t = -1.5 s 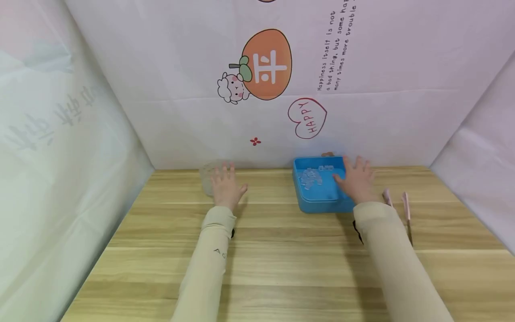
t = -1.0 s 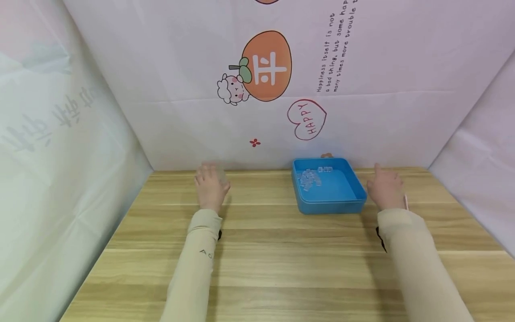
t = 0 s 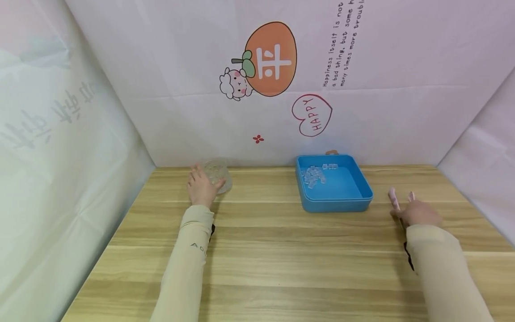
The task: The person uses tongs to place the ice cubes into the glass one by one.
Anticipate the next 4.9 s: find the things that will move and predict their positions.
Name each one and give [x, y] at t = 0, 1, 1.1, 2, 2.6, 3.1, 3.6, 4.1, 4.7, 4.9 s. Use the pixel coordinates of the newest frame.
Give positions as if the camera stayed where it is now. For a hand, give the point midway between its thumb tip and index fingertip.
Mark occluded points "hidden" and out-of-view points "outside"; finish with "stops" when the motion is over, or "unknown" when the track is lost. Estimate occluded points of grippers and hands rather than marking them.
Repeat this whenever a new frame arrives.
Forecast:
clear glass: [218, 176] [218, 177] [219, 176] [221, 176] [223, 177] [233, 178] [241, 177] [249, 178] [263, 179] [267, 179]
pink-tipped tongs: [405, 209] [403, 201] [404, 200] [404, 183] [383, 179] [365, 183] [353, 186] [347, 186] stops
left hand: [216, 171] [219, 171] [220, 171] [224, 170] [226, 171] [236, 171] [245, 171] [253, 173] [266, 175] [269, 175]
right hand: [409, 211] [407, 206] [408, 205] [402, 182] [379, 177] [364, 181] [353, 185] [347, 185] stops

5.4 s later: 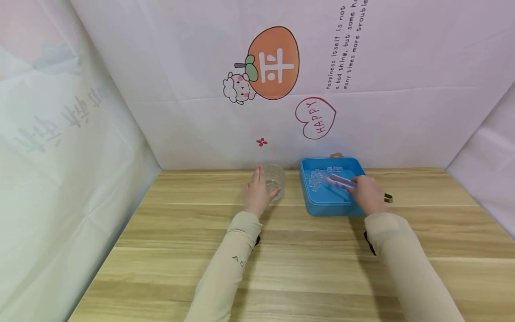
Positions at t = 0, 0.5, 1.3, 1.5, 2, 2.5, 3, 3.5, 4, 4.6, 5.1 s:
clear glass: [272, 182] [279, 183] [282, 184] [283, 184] [285, 185] [287, 185] [289, 185] stops
pink-tipped tongs: [355, 187] [351, 175] [320, 175] [319, 177] [316, 179] [317, 179] [318, 180] [323, 175] [337, 179] [340, 189] [340, 190]
clear ice cube: [327, 178] [323, 164] [291, 168] [289, 171] [288, 173] [289, 174] [290, 176] hidden hidden hidden hidden
left hand: [276, 177] [283, 178] [286, 178] stops
right hand: [355, 186] [350, 173] [319, 174] [318, 177] [316, 178] [317, 179] [318, 179] [323, 173] [337, 176] [340, 189] [340, 190]

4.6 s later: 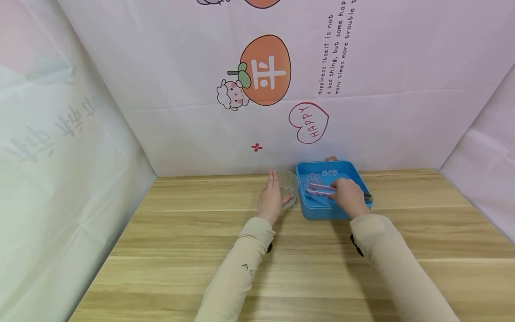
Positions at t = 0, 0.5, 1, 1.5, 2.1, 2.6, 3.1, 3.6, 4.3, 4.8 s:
pink-tipped tongs: [334, 192] [335, 192] [335, 193] [335, 194] [336, 194] [340, 187] [338, 180] [326, 179] [321, 184] [321, 185]
clear ice cube: hidden hidden [309, 191] [309, 192] [310, 190] [313, 179] [308, 168] [296, 169] [290, 177] [291, 178]
right hand: [334, 192] [334, 192] [335, 194] [333, 194] [336, 193] [340, 187] [337, 176] [326, 177] [319, 183] [319, 184]

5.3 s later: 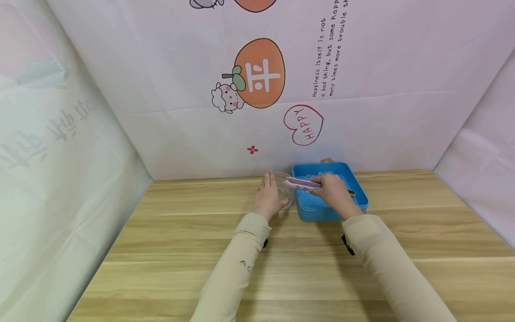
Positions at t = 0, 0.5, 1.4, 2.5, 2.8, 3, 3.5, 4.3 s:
pink-tipped tongs: [317, 187] [316, 187] [324, 180] [333, 190] [334, 193] stops
right hand: [315, 186] [314, 186] [324, 179] [334, 189] [334, 192] stops

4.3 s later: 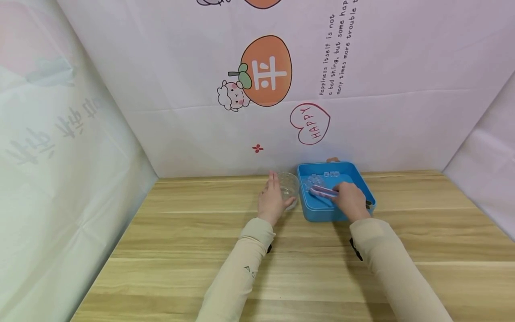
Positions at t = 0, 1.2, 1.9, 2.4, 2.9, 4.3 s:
pink-tipped tongs: [336, 195] [345, 180] [325, 181] [318, 187] [318, 187] [329, 182]
clear ice cube: [312, 190] [315, 169] [294, 173] [288, 180] [288, 181] hidden
right hand: [336, 194] [344, 179] [323, 181] [316, 187] [316, 189] [328, 181]

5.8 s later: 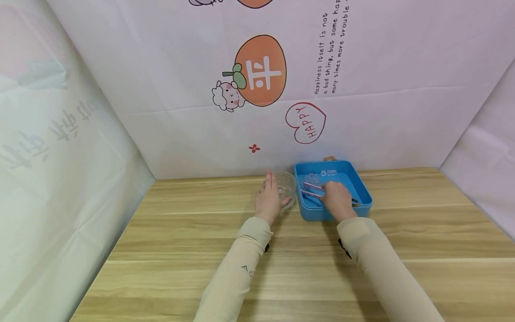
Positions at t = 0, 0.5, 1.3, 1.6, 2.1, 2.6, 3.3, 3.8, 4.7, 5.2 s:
pink-tipped tongs: [327, 193] [326, 194] [337, 188] [344, 187] [342, 179] [324, 178] [318, 186] [317, 186] [319, 185] [326, 179]
clear ice cube: [305, 188] [305, 188] [312, 178] [318, 176] [313, 166] [293, 168] [287, 179] [286, 179] hidden hidden
right hand: [326, 193] [326, 193] [337, 187] [343, 184] [341, 176] [323, 178] [316, 186] [315, 186] [317, 185] [326, 177]

